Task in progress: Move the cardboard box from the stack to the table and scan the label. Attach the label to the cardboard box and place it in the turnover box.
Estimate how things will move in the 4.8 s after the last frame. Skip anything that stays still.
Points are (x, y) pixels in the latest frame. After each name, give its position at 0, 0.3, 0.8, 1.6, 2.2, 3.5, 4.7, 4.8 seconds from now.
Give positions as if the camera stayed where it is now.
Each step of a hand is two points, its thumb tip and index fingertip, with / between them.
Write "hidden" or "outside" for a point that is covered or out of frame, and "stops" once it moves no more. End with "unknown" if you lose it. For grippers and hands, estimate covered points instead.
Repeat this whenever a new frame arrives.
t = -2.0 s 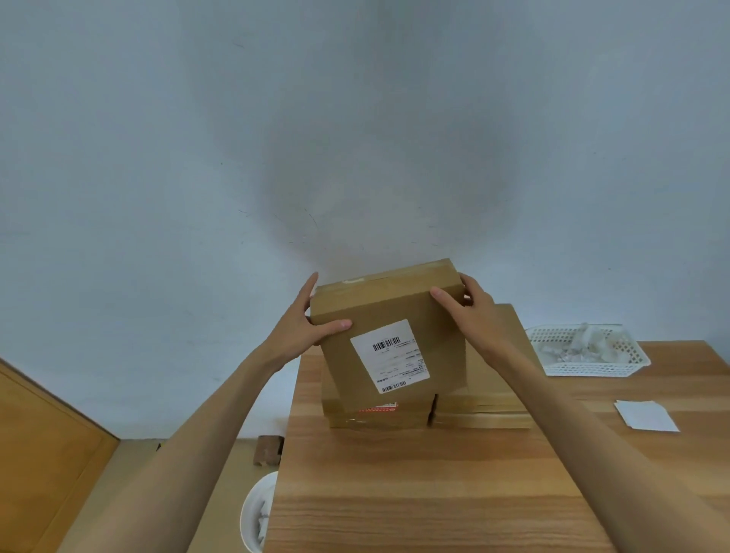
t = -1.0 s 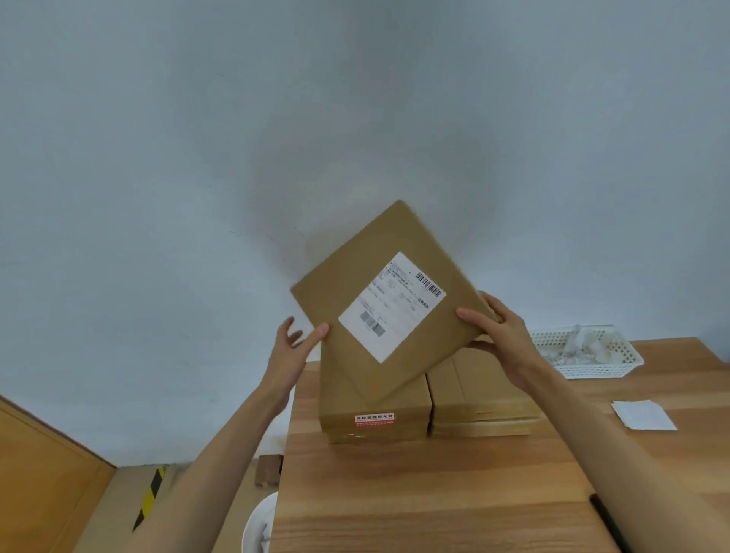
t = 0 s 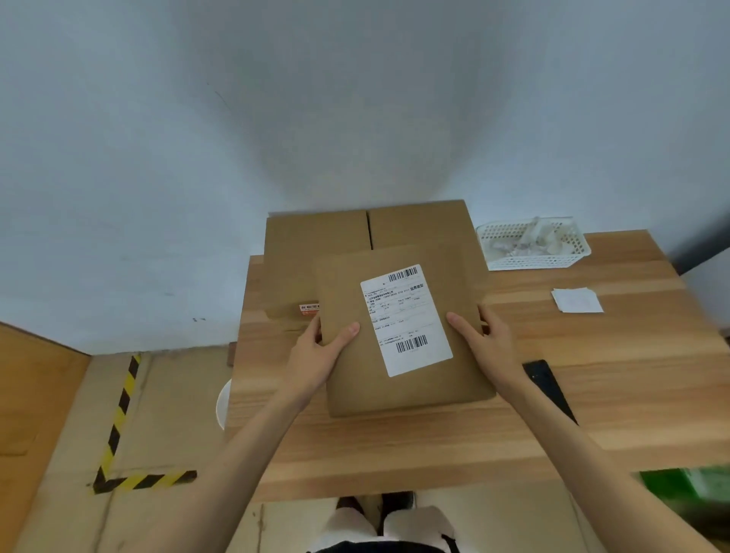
cardboard box with white shipping label: (401, 331) (431, 368) (462, 380) (465, 374) stops
black handheld scanner phone: (549, 395) (549, 395) (549, 395) (543, 393) (567, 384) (564, 398) (554, 394) (554, 394)
left hand: (359, 324)/(342, 310) (391, 367)/(378, 348) (433, 382)/(410, 363) (433, 381)/(408, 363) (436, 378)/(409, 361) (437, 378)/(407, 361) (556, 294)/(540, 293) (568, 295)/(554, 291)
right hand: (449, 316)/(456, 303) (480, 361)/(482, 349) (502, 371)/(503, 363) (520, 394)/(558, 390) (545, 375)/(568, 390) (543, 388)/(574, 387) (604, 304)/(609, 303) (607, 303)/(610, 300)

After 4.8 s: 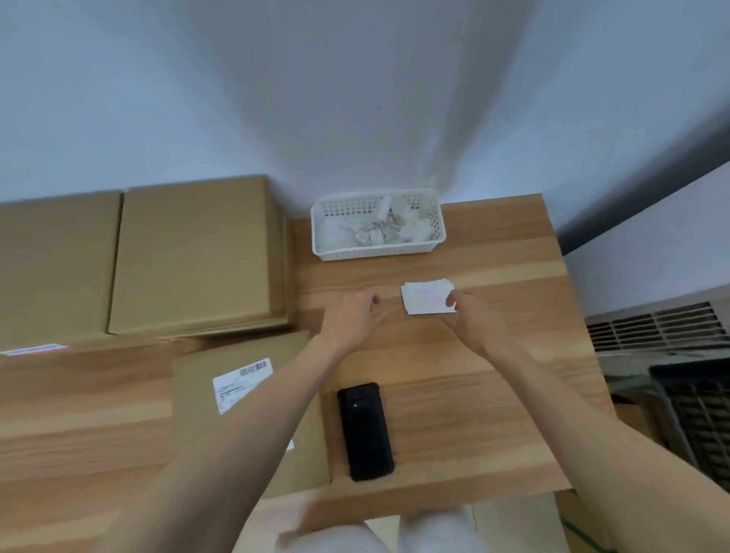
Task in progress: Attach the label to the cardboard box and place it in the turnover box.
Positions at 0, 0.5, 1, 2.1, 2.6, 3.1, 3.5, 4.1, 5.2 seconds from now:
white sticker label with red stamp: (429, 296) (426, 297) (426, 296) (404, 243) (515, 194) hidden hidden outside outside
left hand: (386, 310)/(376, 302) (415, 300)/(407, 279) (411, 291)/(405, 289) (372, 222)/(375, 222) (544, 249)/(539, 278) outside outside outside outside
right hand: (443, 314)/(451, 308) (441, 299)/(442, 279) (441, 285)/(444, 284) (443, 265)/(441, 273) (614, 254)/(578, 272) outside outside outside outside

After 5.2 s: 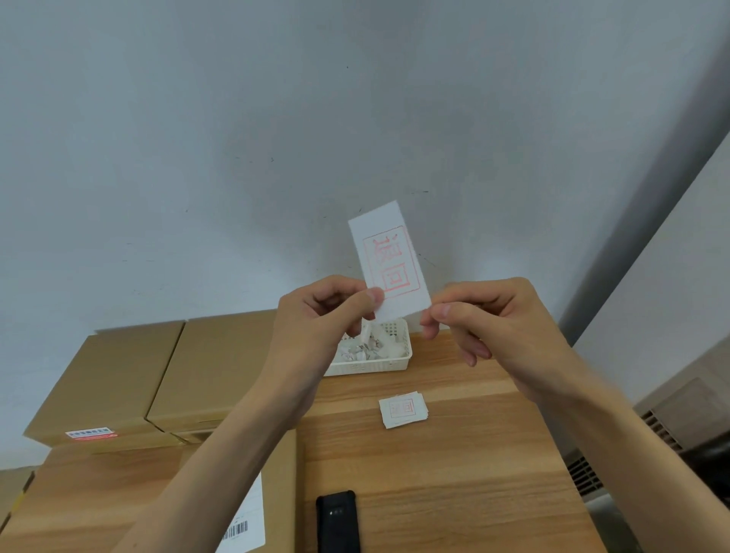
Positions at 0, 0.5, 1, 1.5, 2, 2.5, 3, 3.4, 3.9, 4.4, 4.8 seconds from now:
white sticker label with red stamp: (389, 261) (413, 315) (406, 321) (397, 299) (361, 284) (379, 317) (323, 319) (317, 335) (313, 340) (321, 335) (319, 360)
translucent label backing paper: hidden hidden hidden hidden hidden (403, 315) (424, 322) (390, 328) (382, 345) (389, 344) (389, 344)
left hand: (381, 293)/(381, 301) (395, 306)/(396, 304) (402, 320)/(401, 325) (395, 315)/(401, 324) (394, 320)/(395, 329) (352, 306)/(356, 310) (294, 310)/(300, 313) (305, 324)/(309, 324) (305, 330)/(308, 331) (312, 326)/(316, 329) (310, 347)/(313, 351)
right hand: (433, 311)/(424, 324) (425, 310)/(416, 323) (413, 325)/(398, 332) (407, 314)/(399, 328) (405, 320)/(391, 324) (423, 318)/(418, 331) (444, 324)/(438, 332) (393, 323)/(389, 332) (383, 332)/(385, 339) (327, 338)/(337, 337) (324, 360)/(330, 366)

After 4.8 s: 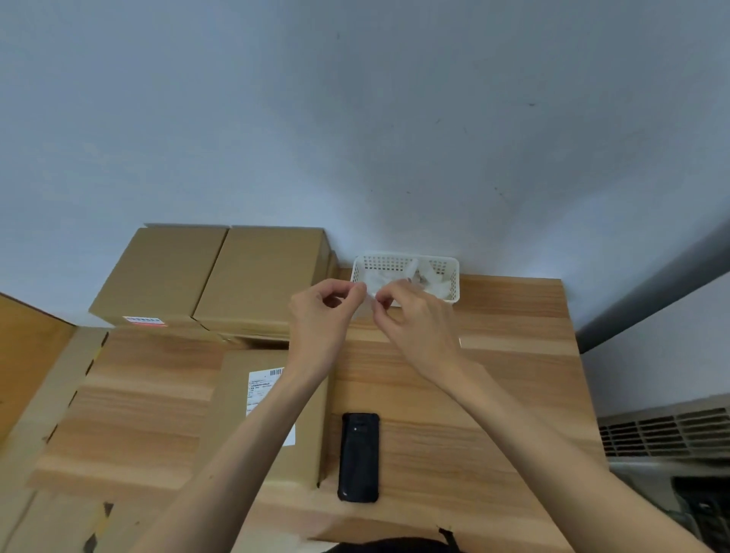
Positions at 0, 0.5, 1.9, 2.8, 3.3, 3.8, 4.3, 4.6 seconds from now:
cardboard box with white shipping label: (267, 415) (267, 415) (267, 415) (267, 415) (264, 410) (266, 403) (405, 424) outside
white sticker label with red stamp: (370, 299) (296, 332) (214, 461) (217, 461) (222, 462) (215, 455) (332, 461) (516, 528)
left hand: (361, 284)/(364, 288) (268, 337)/(264, 341) (196, 457)/(189, 462) (201, 474)/(197, 462) (213, 433)/(210, 403) (215, 418)/(220, 383) (341, 411)/(350, 363) (571, 482)/(582, 367)
right hand: (374, 300)/(380, 307) (327, 324)/(319, 330) (237, 458)/(241, 471) (242, 470)/(254, 482) (292, 426)/(332, 420) (291, 422)/(333, 408) (454, 478)/(528, 467) outside

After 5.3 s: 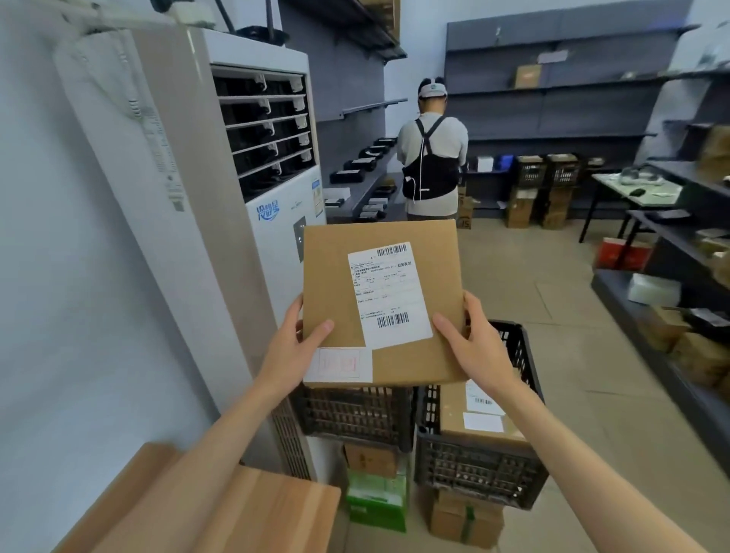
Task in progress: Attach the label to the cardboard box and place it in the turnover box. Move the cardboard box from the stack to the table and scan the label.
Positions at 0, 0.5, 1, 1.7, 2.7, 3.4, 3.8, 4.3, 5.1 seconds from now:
cardboard box with white shipping label: (383, 303) (354, 286) (352, 310) (354, 339) (354, 319) hidden hidden hidden hidden
white sticker label with red stamp: (339, 365) (321, 326) (323, 338) (324, 363) hidden hidden hidden hidden hidden
left hand: (331, 320)/(310, 290) (319, 293)/(307, 277) (325, 311)/(318, 305) (328, 339)/(320, 334) (188, 373)/(169, 369) unknown
right hand: (434, 312)/(457, 287) (398, 290)/(408, 282) (386, 313)/(396, 312) (385, 344)/(398, 346) (230, 345)/(230, 334) outside unknown

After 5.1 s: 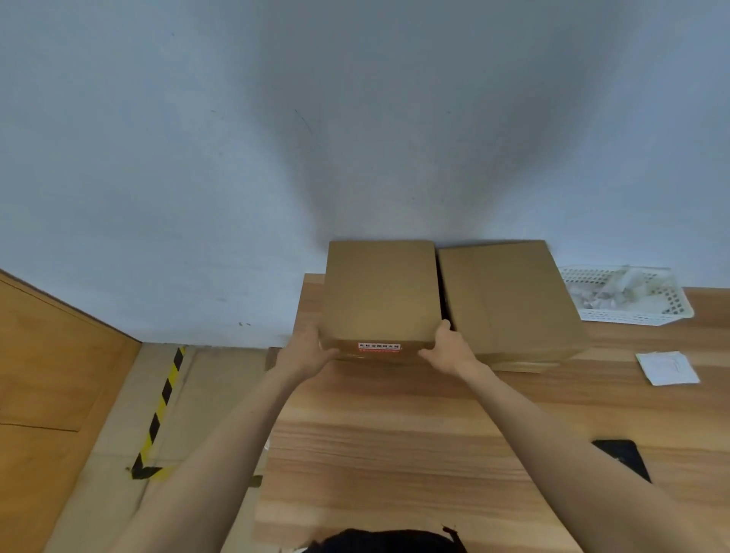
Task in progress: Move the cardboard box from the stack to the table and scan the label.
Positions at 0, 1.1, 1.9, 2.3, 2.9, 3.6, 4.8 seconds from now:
cardboard box with red and white sticker: (381, 296) (389, 296) (374, 331) (351, 254) (421, 276) (453, 434) (534, 459)
left hand: (338, 350)/(323, 329) (347, 290)/(337, 264) (313, 320)/(294, 275) (280, 290)/(269, 279) (362, 299)/(306, 253) (399, 441)/(388, 423) (511, 487)/(483, 463)
right hand: (422, 351)/(446, 329) (436, 277)/(448, 273) (427, 280)/(439, 255) (420, 286)/(461, 252) (496, 320)/(512, 258) (532, 408)/(574, 367) (579, 465)/(584, 451)

